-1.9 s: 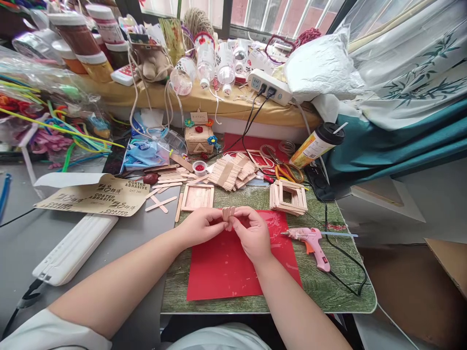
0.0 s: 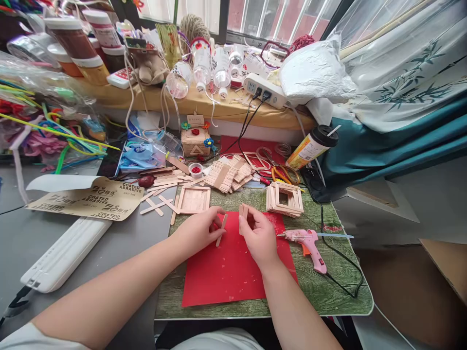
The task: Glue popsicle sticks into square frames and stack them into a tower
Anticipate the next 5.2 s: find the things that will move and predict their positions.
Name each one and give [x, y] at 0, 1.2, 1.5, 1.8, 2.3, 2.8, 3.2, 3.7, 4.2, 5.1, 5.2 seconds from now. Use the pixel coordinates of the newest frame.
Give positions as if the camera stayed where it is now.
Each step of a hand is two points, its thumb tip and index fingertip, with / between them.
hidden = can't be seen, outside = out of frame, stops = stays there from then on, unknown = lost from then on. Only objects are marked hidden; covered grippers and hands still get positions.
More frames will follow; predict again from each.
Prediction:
wooden popsicle stick: [221, 230] [222, 239] [223, 241] [223, 234] [222, 237] [221, 237] [223, 231] [223, 231] [226, 232] [223, 239] [222, 239]
wooden popsicle stick: hidden [235, 221] [235, 221] [235, 221] [242, 216] [242, 218] [245, 221] stops
left hand: [223, 230]/[224, 219] [222, 237]/[231, 233] [224, 238]/[231, 230] [217, 221]/[222, 220] [223, 238]/[232, 231] [218, 246]/[231, 227] [214, 226]/[219, 217] [198, 206]/[195, 210] [223, 233]/[227, 231] [222, 241]/[227, 243] [222, 240]/[227, 243]
right hand: [240, 216]/[240, 206] [249, 228]/[243, 219] [252, 225]/[245, 220] [241, 231]/[235, 222] [244, 230]/[241, 225] [244, 227]/[242, 219] [233, 242]/[226, 230] [225, 251]/[215, 241] [229, 248]/[222, 246] [282, 247]/[278, 236] [309, 254]/[311, 243]

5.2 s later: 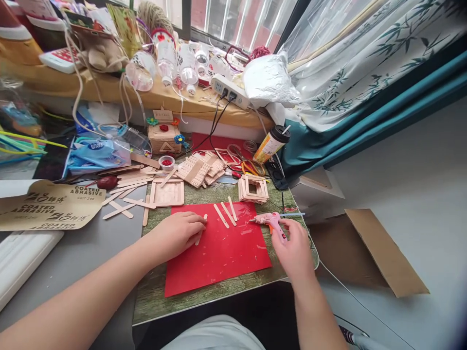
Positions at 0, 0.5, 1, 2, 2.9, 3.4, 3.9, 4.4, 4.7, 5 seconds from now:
pink hot glue gun: [271, 223] [277, 220] [250, 216] hidden [224, 224] [224, 225] [226, 226] [245, 222] [243, 235] [228, 244]
left hand: [200, 232]/[205, 235] [199, 230]/[204, 236] [199, 236]/[196, 245] [187, 242]/[201, 242] [191, 240]/[200, 242] [192, 241]/[200, 243] [192, 238]/[199, 241] [193, 238]/[196, 246] [194, 235]/[201, 237] [195, 234]/[203, 235]
right hand: [274, 231]/[275, 222] [278, 230]/[278, 227] [245, 225]/[246, 222] unknown

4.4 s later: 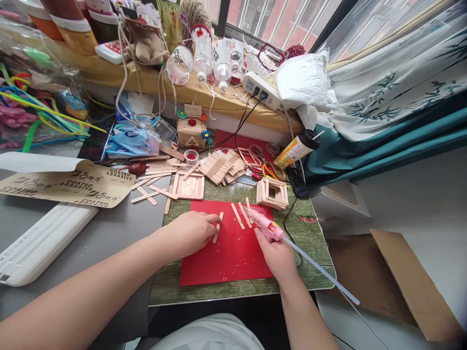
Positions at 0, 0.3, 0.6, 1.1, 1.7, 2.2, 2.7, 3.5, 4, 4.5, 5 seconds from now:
pink hot glue gun: [266, 226] [263, 239] [247, 246] [244, 245] [243, 246] [246, 245] [245, 246] [291, 225] stops
left hand: [210, 233]/[212, 241] [211, 231]/[217, 234] [212, 230]/[219, 231] [206, 231]/[218, 233] [206, 231]/[217, 233] [206, 229]/[220, 231] [205, 228]/[220, 230] [213, 228]/[220, 232] [213, 229]/[221, 229] [215, 228]/[222, 231] [213, 230]/[220, 234]
right hand: [256, 228]/[255, 220] [253, 241]/[249, 233] [239, 250]/[234, 241] [237, 250]/[232, 242] [240, 250]/[232, 242] [240, 249]/[235, 243] [241, 246]/[242, 252] [285, 230]/[289, 228] [283, 222]/[286, 229] [262, 228]/[259, 225] [255, 234]/[252, 233]

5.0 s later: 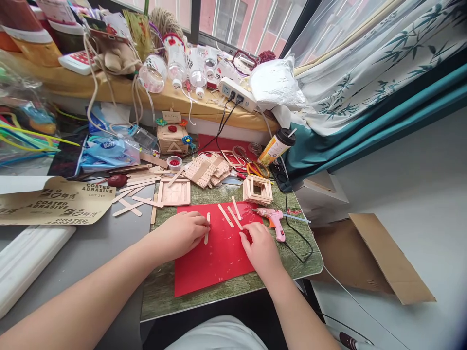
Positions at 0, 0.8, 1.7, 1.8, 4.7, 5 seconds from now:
wooden popsicle stick: [235, 218] [240, 229] [253, 228] [256, 236] [219, 220] [217, 220]
left hand: [203, 234]/[210, 236] [204, 234]/[211, 236] [202, 235]/[207, 240] [203, 234]/[207, 240] [198, 235]/[198, 245] [196, 236]/[197, 245]
right hand: [245, 232]/[242, 232] [250, 241]/[248, 245] [267, 240]/[259, 237] [271, 242]/[263, 241] [218, 219]/[219, 224] [217, 219]/[216, 224]

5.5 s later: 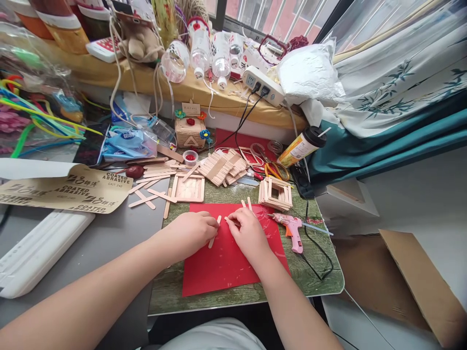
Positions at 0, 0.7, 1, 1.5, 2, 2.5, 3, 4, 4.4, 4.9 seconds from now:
left hand: [206, 235]/[206, 246] [208, 235]/[207, 246] [210, 235]/[207, 245] [209, 235]/[206, 245] [212, 236]/[207, 245] [210, 235]/[207, 244] [212, 235]/[208, 244] [224, 222]/[221, 228] stops

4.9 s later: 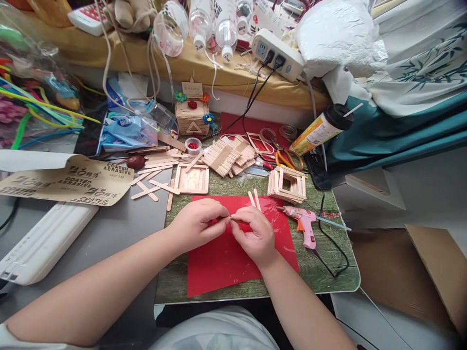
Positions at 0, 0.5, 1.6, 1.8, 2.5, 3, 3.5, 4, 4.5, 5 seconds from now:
wooden popsicle stick: hidden hidden hidden hidden [220, 228] [221, 230] [220, 228] [220, 228] [222, 216] [222, 214]
wooden popsicle stick: [237, 219] [236, 219] [237, 218] [238, 217] [234, 214] [234, 216] [238, 213] [238, 213] [236, 200] [238, 201]
wooden popsicle stick: [252, 199] [252, 199] [252, 199] [252, 199] [252, 199] [252, 199] [252, 199] [253, 200] [234, 228] [232, 229]
left hand: [225, 219]/[227, 223] [224, 221]/[228, 221] [225, 219]/[226, 223] [226, 217]/[226, 222] [218, 219]/[218, 221] [220, 234]/[224, 237] [220, 231]/[224, 235] [217, 229]/[219, 237] [219, 220]/[224, 219] [219, 218]/[225, 218]
right hand: [234, 222]/[231, 219] [234, 221]/[230, 218] [234, 222]/[229, 216] [234, 221]/[231, 213] [231, 215]/[228, 213] [234, 212]/[231, 213] [253, 205]/[253, 205] [256, 208]/[252, 209] [240, 231]/[232, 227] [237, 233]/[231, 231]

